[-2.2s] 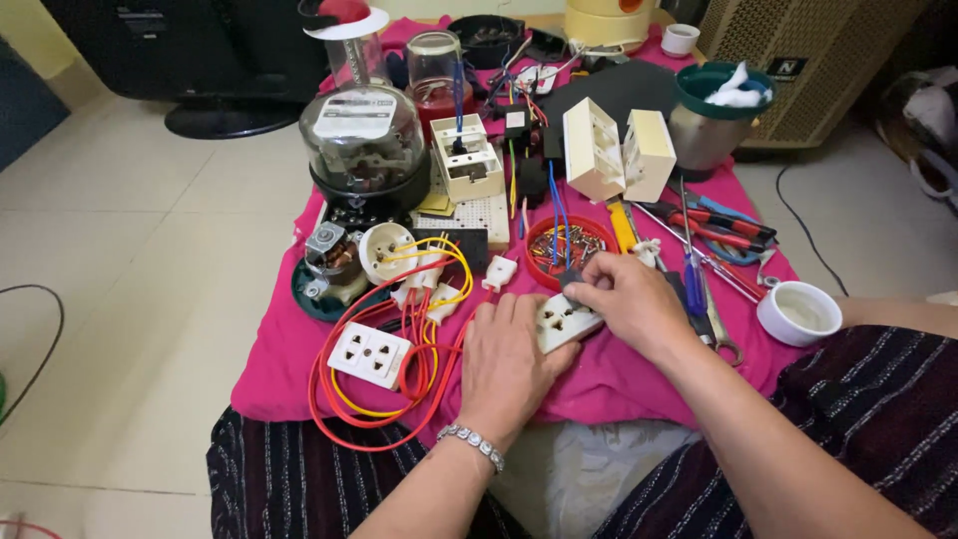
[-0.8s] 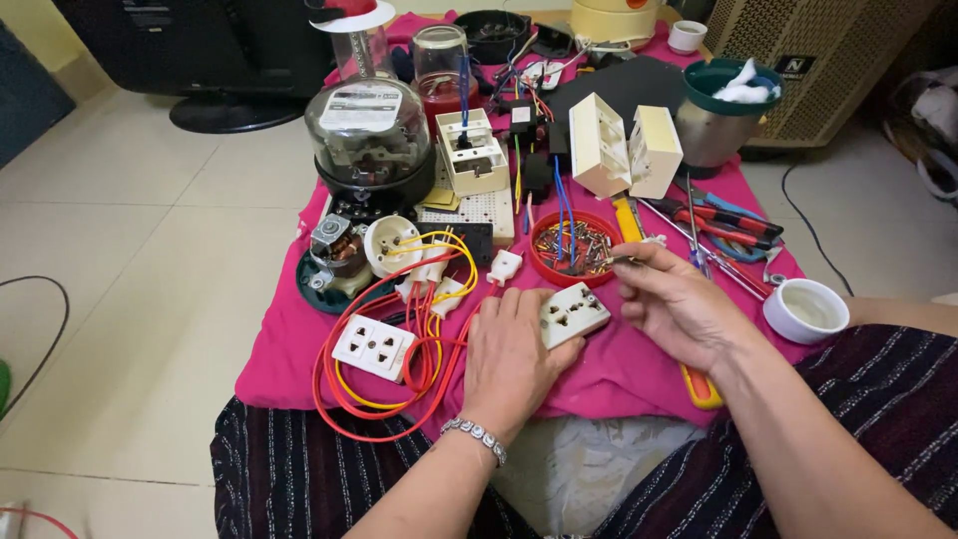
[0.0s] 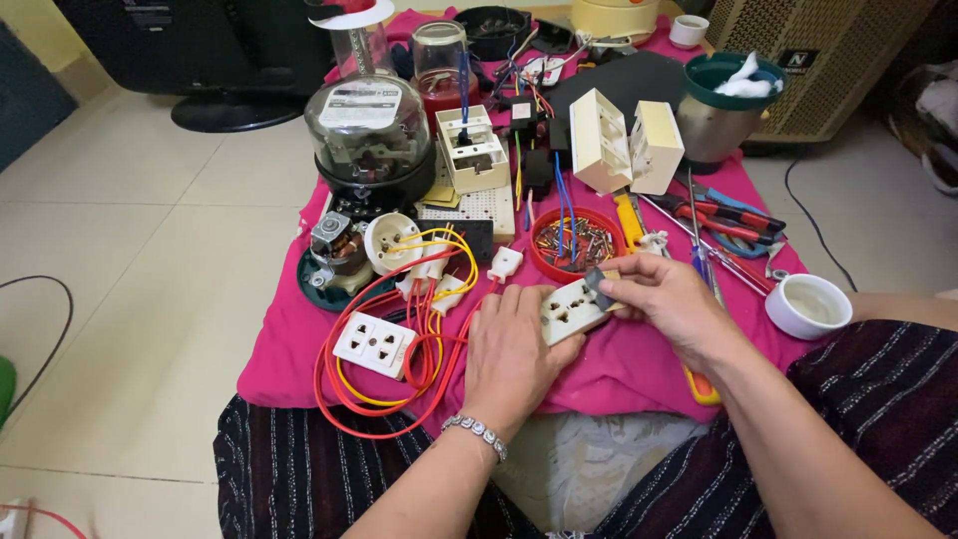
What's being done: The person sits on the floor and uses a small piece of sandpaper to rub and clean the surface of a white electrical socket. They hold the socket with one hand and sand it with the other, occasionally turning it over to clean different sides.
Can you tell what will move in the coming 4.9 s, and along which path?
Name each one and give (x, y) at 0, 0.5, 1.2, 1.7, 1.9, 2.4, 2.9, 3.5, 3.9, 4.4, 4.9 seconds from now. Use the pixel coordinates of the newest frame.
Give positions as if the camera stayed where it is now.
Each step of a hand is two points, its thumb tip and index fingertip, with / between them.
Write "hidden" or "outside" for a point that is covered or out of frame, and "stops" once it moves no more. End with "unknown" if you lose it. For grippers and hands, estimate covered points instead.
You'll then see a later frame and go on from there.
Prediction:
small piece of sandpaper: (599, 287) (582, 293) (576, 285) (585, 293) (570, 278) (585, 294) (582, 289) (583, 294) (618, 297) (598, 294) (584, 285)
right hand: (604, 288)/(603, 268) (585, 299)/(584, 282) (580, 293)/(586, 285) (585, 300)/(596, 299) (572, 287)/(584, 289) (588, 304)/(600, 305) (586, 293)/(598, 298) (587, 302)/(598, 305) (618, 300)/(633, 299) (605, 294)/(612, 303) (587, 286)/(601, 294)

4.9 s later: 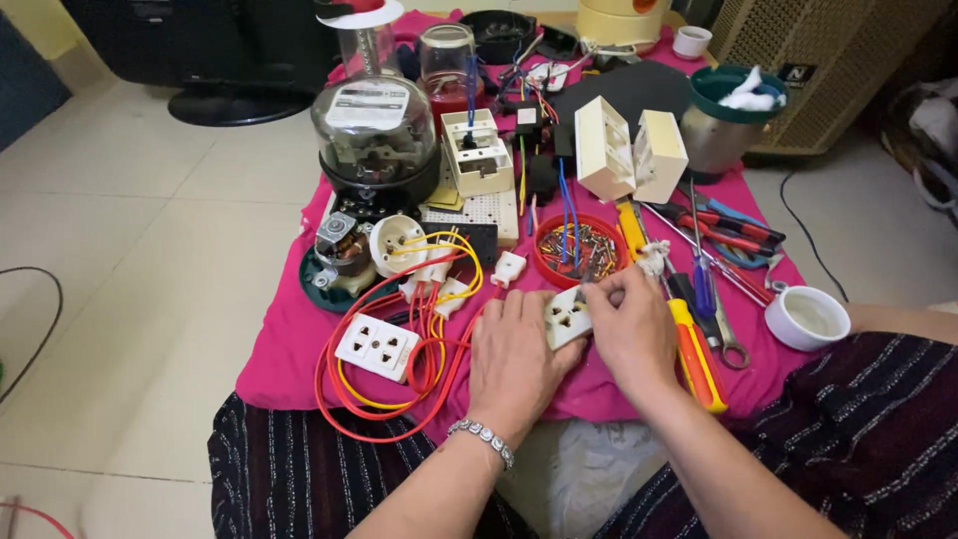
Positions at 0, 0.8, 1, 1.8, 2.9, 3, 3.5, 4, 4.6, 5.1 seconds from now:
white electrical socket: (567, 317) (565, 318) (561, 317) (520, 368) (511, 379) (510, 377) (517, 368) (525, 346) (520, 326) (545, 322)
small piece of sandpaper: (585, 290) (574, 286) (573, 288) (537, 332) (531, 339) (534, 345) (536, 340) (540, 317) (550, 318) (551, 289)
left hand: (581, 341)/(552, 301) (577, 341)/(546, 303) (572, 340)/(543, 300) (537, 390)/(506, 344) (528, 398)/(498, 357) (525, 399)/(498, 355) (529, 392)/(501, 349) (538, 366)/(507, 328) (536, 347)/(503, 309) (561, 347)/(530, 307)
right hand: (588, 292)/(602, 300) (579, 282)/(594, 291) (576, 292)/(592, 303) (543, 334)/(558, 344) (532, 344)/(548, 354) (537, 350)/(553, 358) (541, 343)/(556, 355) (545, 319)/(560, 330) (553, 317)/(566, 328) (553, 292)/(568, 295)

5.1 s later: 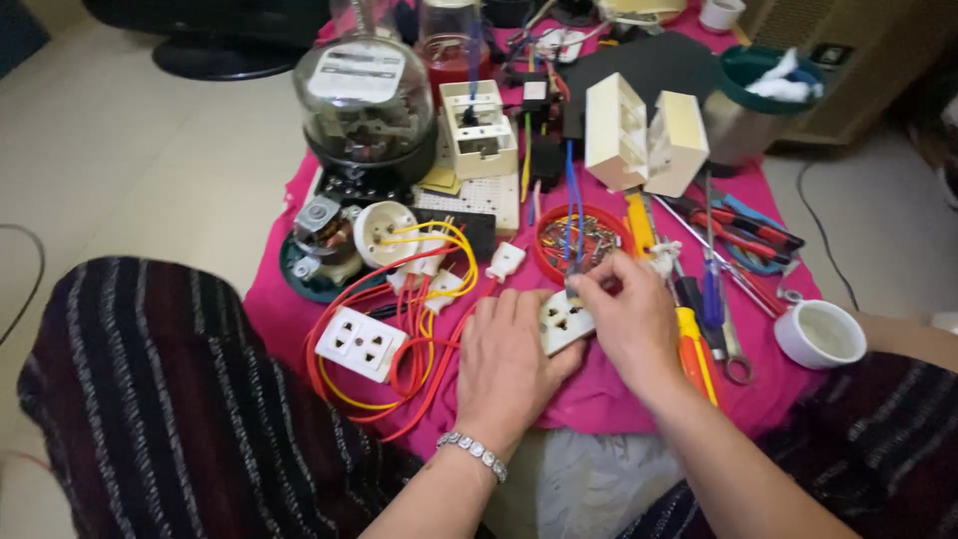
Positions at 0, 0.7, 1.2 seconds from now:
small piece of sandpaper: (573, 283) (564, 307) (548, 305)
left hand: (580, 349)/(549, 302) (577, 343)/(526, 255) (571, 346)/(521, 252)
right hand: (575, 287)/(591, 291) (565, 315)/(579, 317) (557, 304)/(573, 314)

